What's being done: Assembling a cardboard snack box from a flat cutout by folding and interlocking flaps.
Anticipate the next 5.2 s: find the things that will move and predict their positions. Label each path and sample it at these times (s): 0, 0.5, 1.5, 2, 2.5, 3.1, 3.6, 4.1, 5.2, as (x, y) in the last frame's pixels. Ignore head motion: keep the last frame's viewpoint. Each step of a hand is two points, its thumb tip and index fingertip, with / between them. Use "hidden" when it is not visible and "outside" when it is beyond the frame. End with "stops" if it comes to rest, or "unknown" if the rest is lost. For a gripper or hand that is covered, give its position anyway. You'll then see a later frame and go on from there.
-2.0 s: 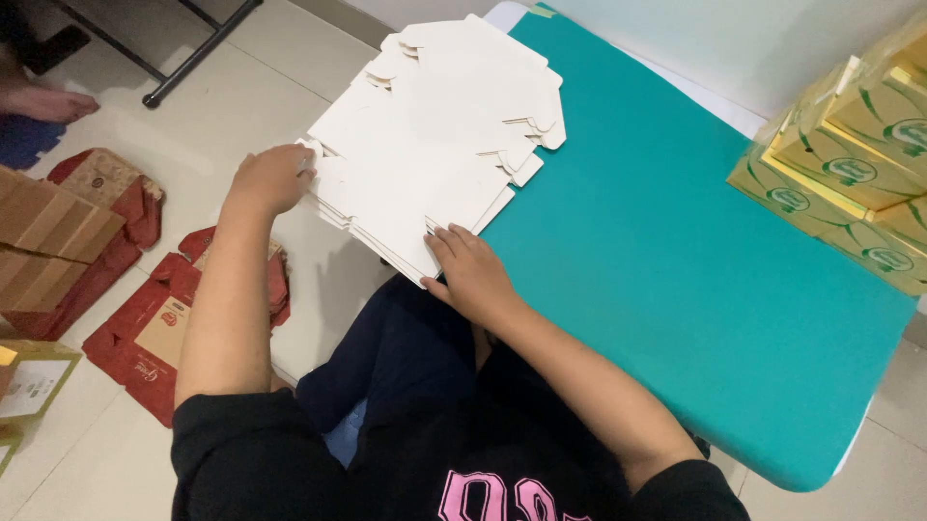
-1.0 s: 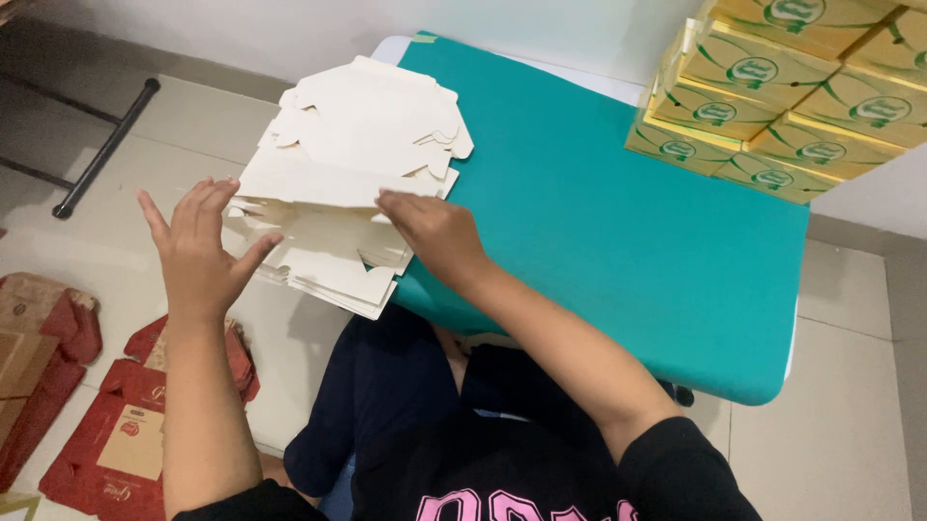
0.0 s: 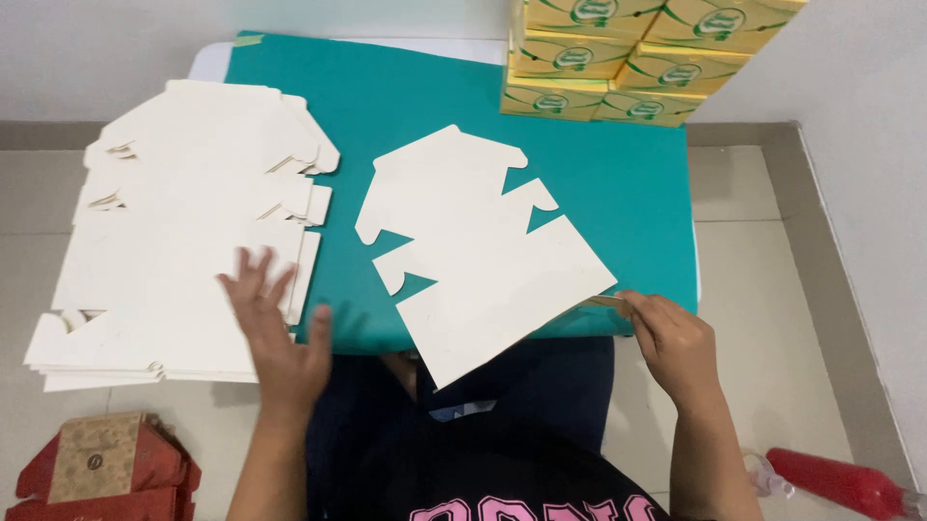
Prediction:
yellow and white cardboard box cutout: (471, 258) (534, 225) (530, 229) (531, 225) (541, 255) (542, 236) (537, 234) (535, 229) (558, 239)
left hand: (331, 301)/(297, 264) (530, 360)/(553, 303) (506, 356)/(495, 298) (530, 332)/(499, 258) (537, 363)/(544, 316) (563, 350)/(544, 285) (560, 359)/(545, 285) (527, 308)/(494, 270) (477, 238)/(461, 218)
right hand: (632, 305)/(622, 295) (626, 290)/(621, 281) (498, 338)/(505, 287) (536, 329)/(552, 279) (574, 357)/(561, 328) (575, 223)/(558, 210) (593, 300)/(599, 274) (575, 295)/(578, 280) (589, 308)/(595, 275)

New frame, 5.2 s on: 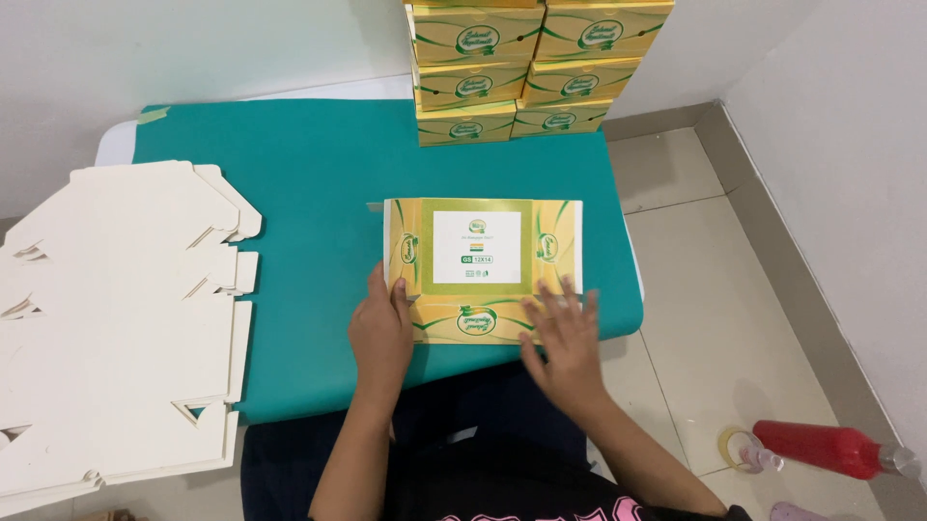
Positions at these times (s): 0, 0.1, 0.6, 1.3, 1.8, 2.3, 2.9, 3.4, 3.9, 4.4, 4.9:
yellow and white cardboard box cutout: (479, 269) (476, 265) (471, 270) (474, 268) (471, 270) (476, 268) (459, 262) (537, 233) (462, 268) stops
left hand: (399, 282)/(383, 263) (398, 280)/(379, 261) (484, 390)/(454, 341) (482, 384)/(460, 337) (442, 394)/(407, 339) (449, 393)/(412, 339) (451, 404)/(418, 343) (423, 370)/(395, 331) (351, 346)/(353, 319) (364, 344)/(368, 326) (374, 364)/(361, 335)
right hand: (522, 331)/(519, 300) (491, 353)/(480, 323) (466, 344)/(453, 318) (474, 346)/(467, 331) (525, 338)/(517, 325) (527, 339)/(518, 330) (557, 254)/(548, 235) (540, 333)/(515, 323) (431, 382)/(417, 348) (378, 376)/(374, 336) (385, 376)/(382, 334)

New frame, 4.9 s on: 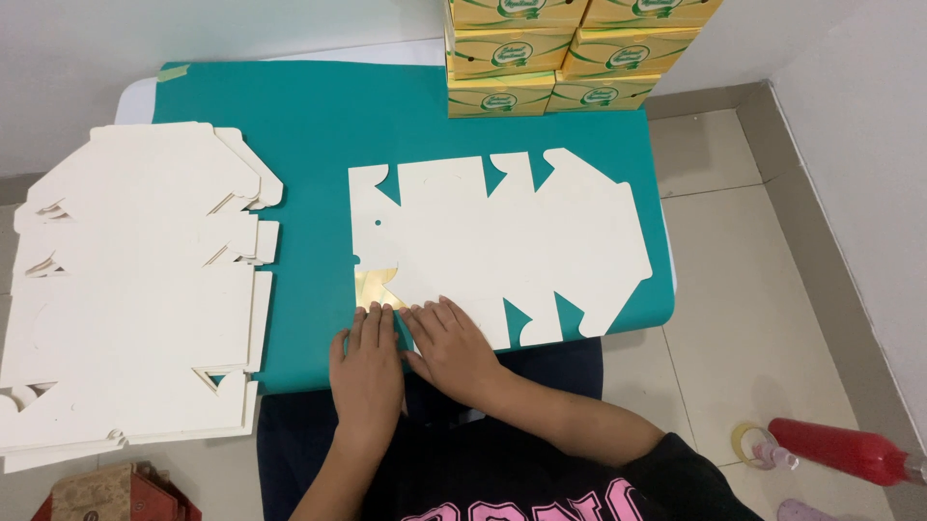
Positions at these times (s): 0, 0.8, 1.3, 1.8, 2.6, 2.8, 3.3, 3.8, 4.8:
yellow and white cardboard box cutout: (488, 249) (493, 246) (492, 240) (494, 242) (492, 232) stops
left hand: (395, 339)/(383, 309) (398, 347)/(401, 303) (424, 334)/(409, 298) (423, 334)/(408, 299) (517, 369)/(492, 309) (528, 350)/(508, 291) (530, 347)/(517, 290) (527, 358)/(514, 293) (529, 346)/(515, 289)
right hand: (406, 353)/(406, 309) (505, 329)/(487, 294) (487, 298)/(481, 274) (469, 326)/(459, 294) (555, 311)/(545, 287) (546, 282)/(562, 253) (529, 306)/(529, 282) (529, 322)/(525, 292) (530, 335)/(530, 290)

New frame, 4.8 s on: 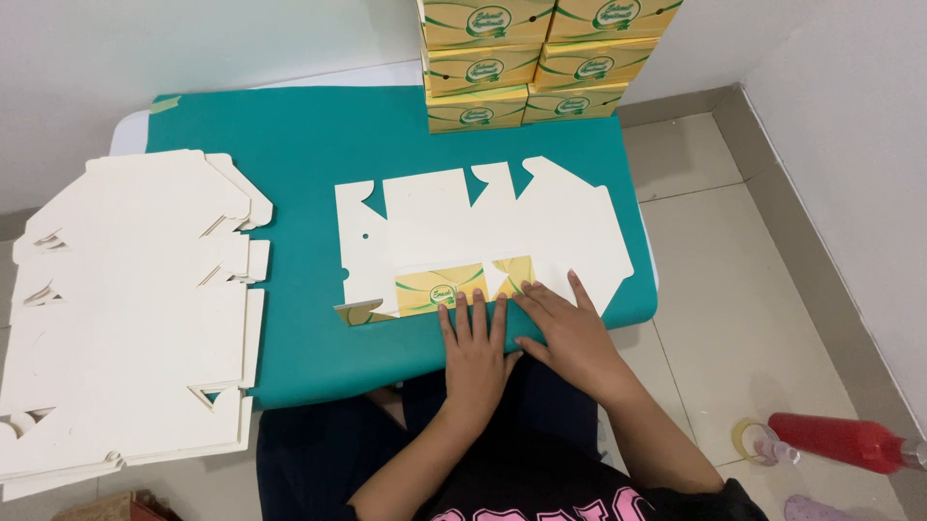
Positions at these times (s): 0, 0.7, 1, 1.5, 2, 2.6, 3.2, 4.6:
yellow and white cardboard box cutout: (477, 240) (472, 244) (473, 245) (469, 245) (469, 248) (465, 246) (463, 244) (469, 302)
left hand: (520, 350)/(502, 295) (505, 370)/(476, 314) (556, 377)/(546, 310) (560, 363)/(545, 298) (568, 355)/(567, 290) (566, 356)/(564, 291) (568, 352)/(563, 290) (374, 341)/(369, 338)
right hand: (518, 338)/(516, 295) (576, 327)/(562, 306) (572, 285)/(595, 255) (554, 308)/(555, 282) (588, 296)/(599, 274) (574, 274)/(589, 249) (581, 297)/(595, 268) (502, 321)/(502, 272)

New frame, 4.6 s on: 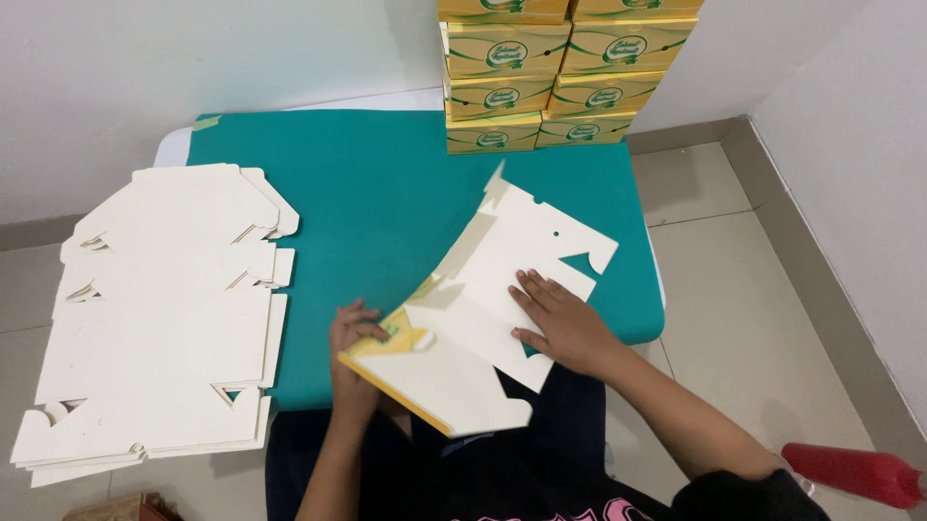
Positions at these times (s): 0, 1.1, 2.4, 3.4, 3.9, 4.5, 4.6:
yellow and white cardboard box cutout: (482, 311) (481, 268) (480, 263) stops
left hand: (392, 344)/(388, 341) (378, 323)/(364, 291) (390, 347)/(364, 309) (394, 347)/(366, 309) (413, 348)/(376, 312) (440, 333)/(427, 297) (443, 337)/(425, 298)
right hand: (514, 331)/(515, 284) (428, 347)/(423, 315) (439, 348)/(419, 317) (458, 357)/(453, 326) (485, 285)/(475, 250) (461, 305)/(469, 282) (458, 294)/(471, 268)

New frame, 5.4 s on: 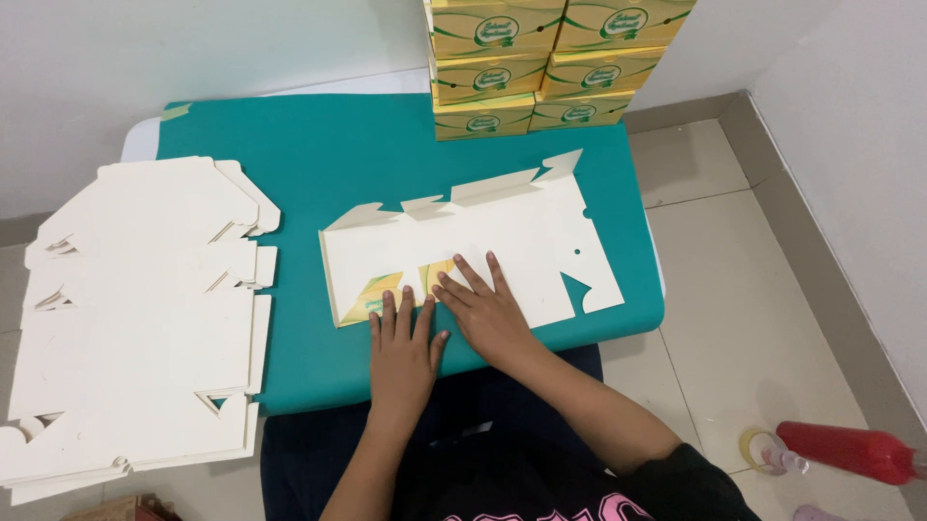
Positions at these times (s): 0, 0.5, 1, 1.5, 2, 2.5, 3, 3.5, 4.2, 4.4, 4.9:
left hand: (448, 332)/(430, 298) (465, 335)/(438, 299) (492, 322)/(474, 283) (499, 326)/(481, 282) (506, 327)/(480, 283) (506, 327)/(481, 283) (510, 328)/(482, 283) (510, 329)/(480, 280) (505, 323)/(478, 281) stops
right hand: (454, 307)/(433, 288) (495, 342)/(489, 299) (509, 292)/(507, 266) (509, 272)/(507, 251) (551, 279)/(546, 265) (537, 286)/(530, 271) (615, 311)/(597, 264) (602, 289)/(604, 264) (597, 328)/(585, 304) (589, 299)/(600, 296) (600, 291)/(602, 278)

